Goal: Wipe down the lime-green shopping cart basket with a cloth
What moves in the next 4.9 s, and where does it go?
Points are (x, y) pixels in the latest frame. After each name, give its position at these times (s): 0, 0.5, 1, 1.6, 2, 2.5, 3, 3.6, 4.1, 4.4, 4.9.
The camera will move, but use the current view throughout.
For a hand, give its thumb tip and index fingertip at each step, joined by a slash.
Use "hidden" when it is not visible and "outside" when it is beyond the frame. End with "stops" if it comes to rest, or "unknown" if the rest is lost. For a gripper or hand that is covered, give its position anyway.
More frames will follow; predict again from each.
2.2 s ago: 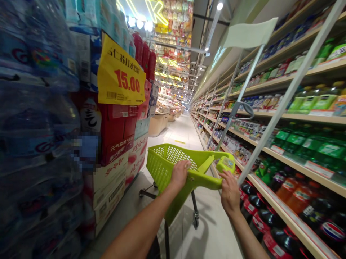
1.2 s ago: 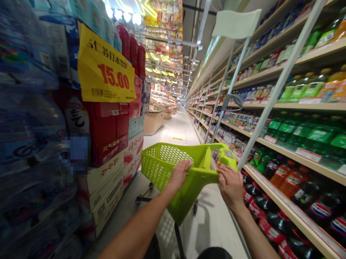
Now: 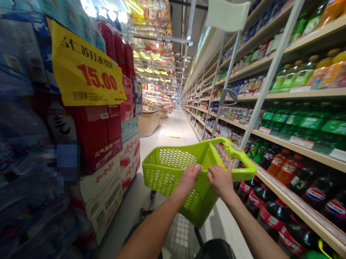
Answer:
small whitish cloth: (198, 168) (167, 171) (168, 175) (165, 168) (169, 170) (186, 172) (202, 172) (209, 178) (207, 184) (216, 167) (209, 174)
left hand: (192, 175)/(199, 169) (174, 176)/(180, 169) (159, 181)/(167, 172) (160, 180)/(167, 172) (165, 183)/(174, 177) (183, 187)/(191, 181) (205, 188)/(212, 183) (220, 198)/(226, 194) (219, 201)/(223, 198) (223, 191)/(229, 188) (221, 194)/(225, 193)
right hand: (212, 172)/(208, 168) (212, 180)/(210, 172) (212, 182)/(210, 174) (212, 181)/(210, 174) (213, 182)/(209, 175) (214, 181)/(209, 174) (234, 173)/(230, 168) (243, 172)/(235, 170) (241, 173)/(232, 163) (244, 175)/(234, 166) (232, 171)/(226, 169)

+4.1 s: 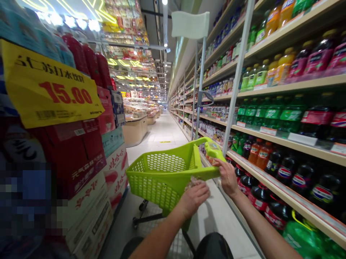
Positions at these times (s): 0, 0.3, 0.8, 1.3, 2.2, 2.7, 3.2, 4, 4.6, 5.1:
lime-green shopping cart: (173, 178) (173, 178) (174, 178) (175, 180) (174, 180) (175, 181) (178, 183) (178, 181) stops
small whitish cloth: (195, 183) (200, 166) (195, 173) (181, 176) (169, 175) (183, 173) (169, 178) (164, 175) (168, 175) (160, 175)
left hand: (206, 197)/(210, 193) (208, 187)/(213, 182) (207, 190)/(211, 188) (190, 187)/(194, 183) (168, 182)/(175, 176) (189, 177)/(195, 173) (178, 182)/(183, 171) (164, 181)/(170, 173) (163, 181)/(170, 172) (156, 184)/(164, 173)
right hand: (221, 167)/(213, 160) (223, 168)/(215, 162) (213, 166)/(209, 166) (214, 169)/(210, 167) (198, 169)/(197, 167) (200, 174)/(196, 165) (203, 177)/(199, 169) (204, 176)/(200, 173) stops

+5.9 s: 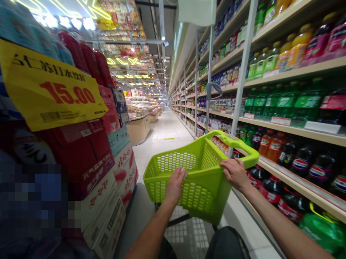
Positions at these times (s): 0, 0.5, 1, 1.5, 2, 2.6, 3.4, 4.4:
lime-green shopping cart: (192, 176) (201, 173) (202, 173) (196, 169) (195, 168) (195, 167) (190, 167) (190, 166)
small whitish cloth: (184, 173) (182, 176) (179, 174) (175, 174) (174, 173) (174, 172) (210, 155) (219, 169)
left hand: (176, 180)/(183, 172) (177, 184)/(183, 175) (177, 168)/(181, 165) (159, 189)/(164, 177) (163, 188)/(166, 177) (169, 174)/(173, 173) (168, 185)/(169, 170) (168, 184)/(168, 170)
right hand: (224, 167)/(219, 165) (226, 166)/(223, 163) (183, 180)/(180, 165) (179, 174)/(175, 171) unknown

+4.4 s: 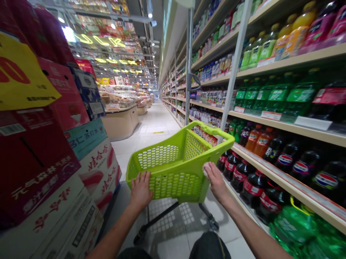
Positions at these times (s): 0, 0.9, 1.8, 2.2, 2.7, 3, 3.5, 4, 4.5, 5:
lime-green shopping cart: (174, 167) (178, 171) (184, 176) (184, 175) (184, 173) (183, 174) (180, 172) stops
small whitish cloth: (206, 170) (171, 186) (141, 204) (149, 201) (175, 183) (183, 197) (195, 174) (212, 162) (222, 173) (210, 164)
left hand: (147, 190)/(149, 172) (146, 197)/(149, 175) (128, 205)/(137, 181) (126, 207)/(138, 183) (143, 204)/(151, 182) (141, 206)/(151, 182) (139, 203)/(149, 182) (160, 198)/(166, 176) (165, 199)/(167, 176) (163, 200)/(166, 177)
right hand: (213, 174)/(207, 166) (178, 190)/(169, 185) (142, 210)/(135, 206) (154, 206)/(145, 202) (181, 195)/(171, 189) (188, 198)/(178, 193) (204, 185)/(195, 178) (218, 176)/(209, 167) (233, 175)/(222, 166) (223, 165)/(212, 158)

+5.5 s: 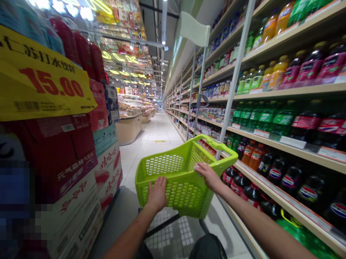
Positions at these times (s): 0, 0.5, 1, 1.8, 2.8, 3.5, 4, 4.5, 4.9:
lime-green shopping cart: (180, 177) (179, 178) (183, 178) (186, 178) (187, 176) (181, 173) (179, 169) stops
small whitish cloth: (197, 168) (211, 159) (203, 163) (182, 174) (170, 178) (183, 171) (184, 176) (189, 185) (191, 184)
left hand: (162, 197)/(165, 178) (157, 197)/(161, 176) (154, 199)/(156, 178) (155, 200)/(158, 179) (150, 198)/(152, 181) (158, 202)/(159, 183) (162, 199)/(166, 182) (161, 198)/(165, 181) (158, 199)/(161, 182)
right hand: (205, 172)/(197, 167) (210, 166)/(206, 161) (204, 167)/(200, 163) (183, 177)/(179, 174) (173, 184)/(168, 179) (182, 174)/(178, 171) (183, 180)/(178, 177) (192, 191)/(186, 179) (192, 192)/(185, 182)

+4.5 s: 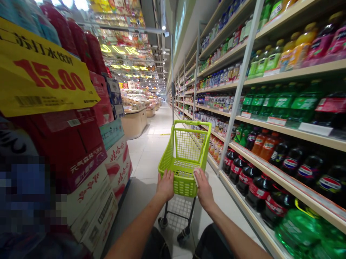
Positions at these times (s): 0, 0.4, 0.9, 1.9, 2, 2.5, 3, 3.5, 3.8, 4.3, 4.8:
small whitish cloth: (196, 175) (198, 175) (191, 174) (193, 192) (199, 179) (210, 179) (198, 184) (179, 191) (169, 186) (176, 174) (176, 176)
left hand: (170, 188)/(172, 172) (167, 189)/(169, 173) (164, 187)/(167, 167) (173, 190)/(178, 175) (173, 190)/(178, 175) (172, 191)/(178, 175) (168, 192)/(173, 175) (162, 194)/(168, 176) (158, 194)/(161, 176) (167, 188)/(170, 173) (168, 188)/(172, 174)
right hand: (200, 181)/(193, 170) (199, 182)/(192, 172) (191, 180)/(185, 173) (198, 196)/(190, 189) (203, 192)/(197, 182) (215, 193)/(208, 180) (203, 198)/(196, 186) (185, 196)/(177, 188) (175, 195)/(167, 187) (180, 179)/(174, 173) (179, 180)/(172, 173)

